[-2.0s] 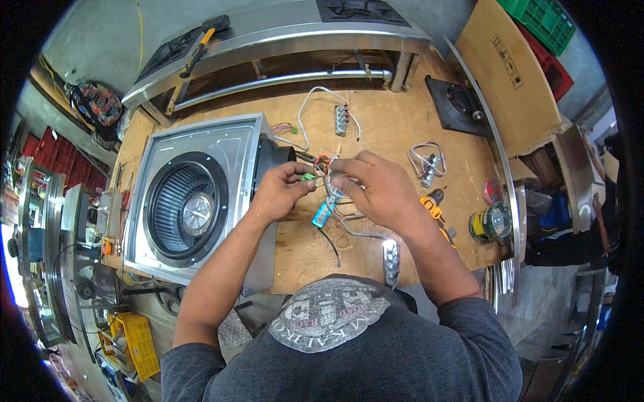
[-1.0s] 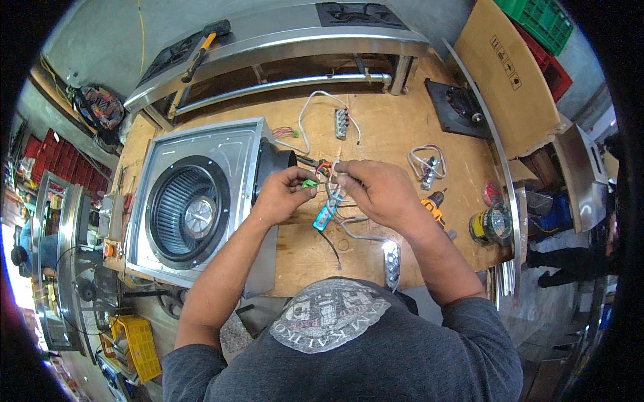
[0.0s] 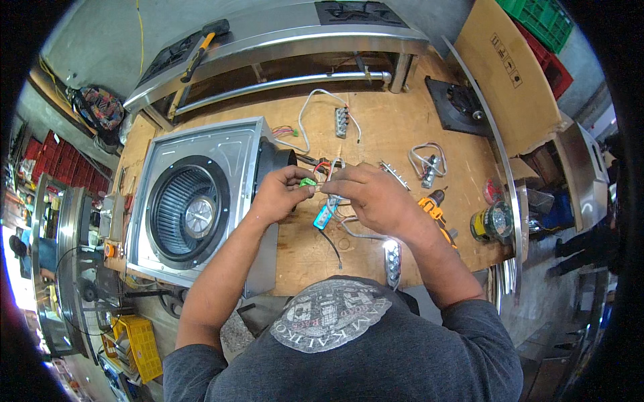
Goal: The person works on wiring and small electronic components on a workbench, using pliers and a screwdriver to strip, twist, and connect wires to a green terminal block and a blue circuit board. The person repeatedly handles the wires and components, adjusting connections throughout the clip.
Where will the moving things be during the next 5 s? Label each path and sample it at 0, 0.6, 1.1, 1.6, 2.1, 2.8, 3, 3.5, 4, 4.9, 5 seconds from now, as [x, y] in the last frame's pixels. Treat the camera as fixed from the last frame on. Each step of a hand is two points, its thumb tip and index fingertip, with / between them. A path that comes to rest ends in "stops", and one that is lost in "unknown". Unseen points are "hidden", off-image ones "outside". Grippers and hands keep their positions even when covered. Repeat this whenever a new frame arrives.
green terminal block: [307, 182] [306, 183] [310, 189] [306, 190] [296, 176] hidden hidden hidden hidden [302, 220] [296, 214]
push-button switch with grey cable: [391, 260] [391, 260] [391, 260] [391, 270] [386, 256] [352, 256] [348, 263] [347, 260] [344, 268] [334, 265] [332, 264]
small yellow-handled screwdriver: hidden hidden hidden hidden hidden hidden hidden [391, 230] [379, 236] [354, 249] [350, 251]
left hand: [313, 191]/[311, 180] [311, 190]/[312, 178] [314, 198]/[318, 166] [311, 199]/[311, 188] [303, 184]/[305, 174] [318, 225]/[324, 219] [310, 215]/[313, 206] [321, 228]/[331, 217] [322, 220]/[329, 207] [326, 219]/[330, 204] [325, 215]/[332, 208]
right hand: [341, 195]/[331, 184] [349, 195]/[330, 173] [369, 174]/[355, 159] [378, 240]/[378, 231] [340, 255]/[336, 250] [351, 269]/[344, 257] [345, 278]/[336, 263] [369, 229]/[383, 208] [356, 237]/[351, 238] [343, 234]/[344, 231] [331, 245]/[335, 242]

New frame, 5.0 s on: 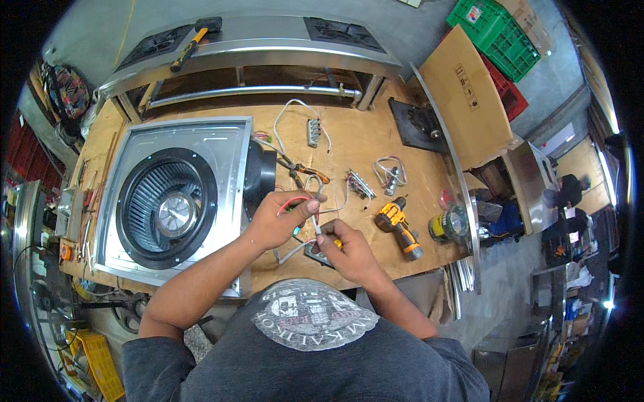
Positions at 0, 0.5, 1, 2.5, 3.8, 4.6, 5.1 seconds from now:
green terminal block: [289, 208] hidden hidden [293, 204] [293, 197] stops
small yellow-handled screwdriver: [337, 243] [338, 224] [333, 212] [349, 221] [299, 189] [312, 183] [304, 178]
left hand: [319, 208]/[320, 204] [322, 237]/[317, 233] [318, 245]/[310, 238] [288, 205]/[297, 196] [299, 209]/[304, 190] stops
right hand: [320, 238]/[321, 236] [317, 224]/[316, 213] [315, 212]/[317, 207] [333, 223]/[334, 216] [300, 191]/[290, 173] [312, 171]/[307, 161] [305, 186]/[299, 166]

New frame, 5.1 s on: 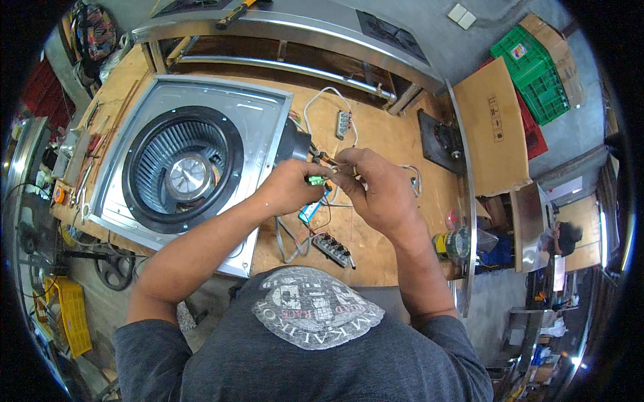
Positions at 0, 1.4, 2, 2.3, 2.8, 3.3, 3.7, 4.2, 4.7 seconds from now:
green terminal block: [316, 181] [317, 184] [306, 162] [300, 156] [319, 167] [319, 164] [323, 167] [315, 152] [313, 146]
push-button switch with grey cable: [331, 249] [332, 248] [331, 250] [329, 251] [338, 252] [333, 252] [338, 252] stops
left hand: [321, 195]/[327, 178] [321, 197]/[326, 183] [318, 173]/[318, 164] [314, 167]/[313, 159] [320, 172]/[326, 166] [321, 170]/[326, 162] [322, 172]/[329, 162] [314, 156]/[321, 147] [308, 144]/[318, 139]
right hand: [343, 177]/[343, 156] [347, 176]/[345, 143] [328, 224]/[320, 210] [313, 218]/[315, 213] [320, 219]/[322, 202] [313, 217]/[317, 219] [304, 225]/[305, 207] [339, 213]/[332, 200] [358, 198]/[357, 182]

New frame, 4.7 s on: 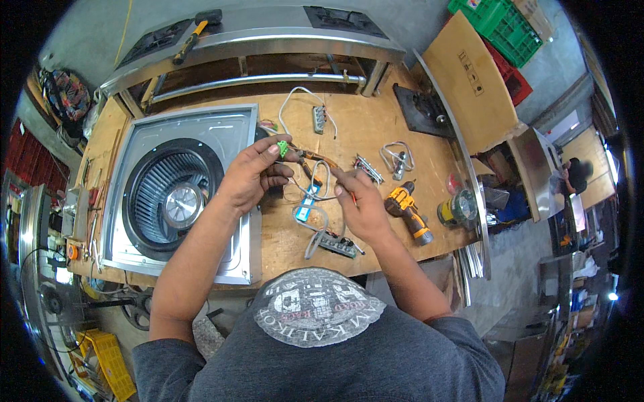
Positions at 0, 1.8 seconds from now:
left hand: [276, 147]/[287, 140] [288, 155]/[279, 152]
right hand: [340, 187]/[336, 171] [320, 198]/[325, 196]

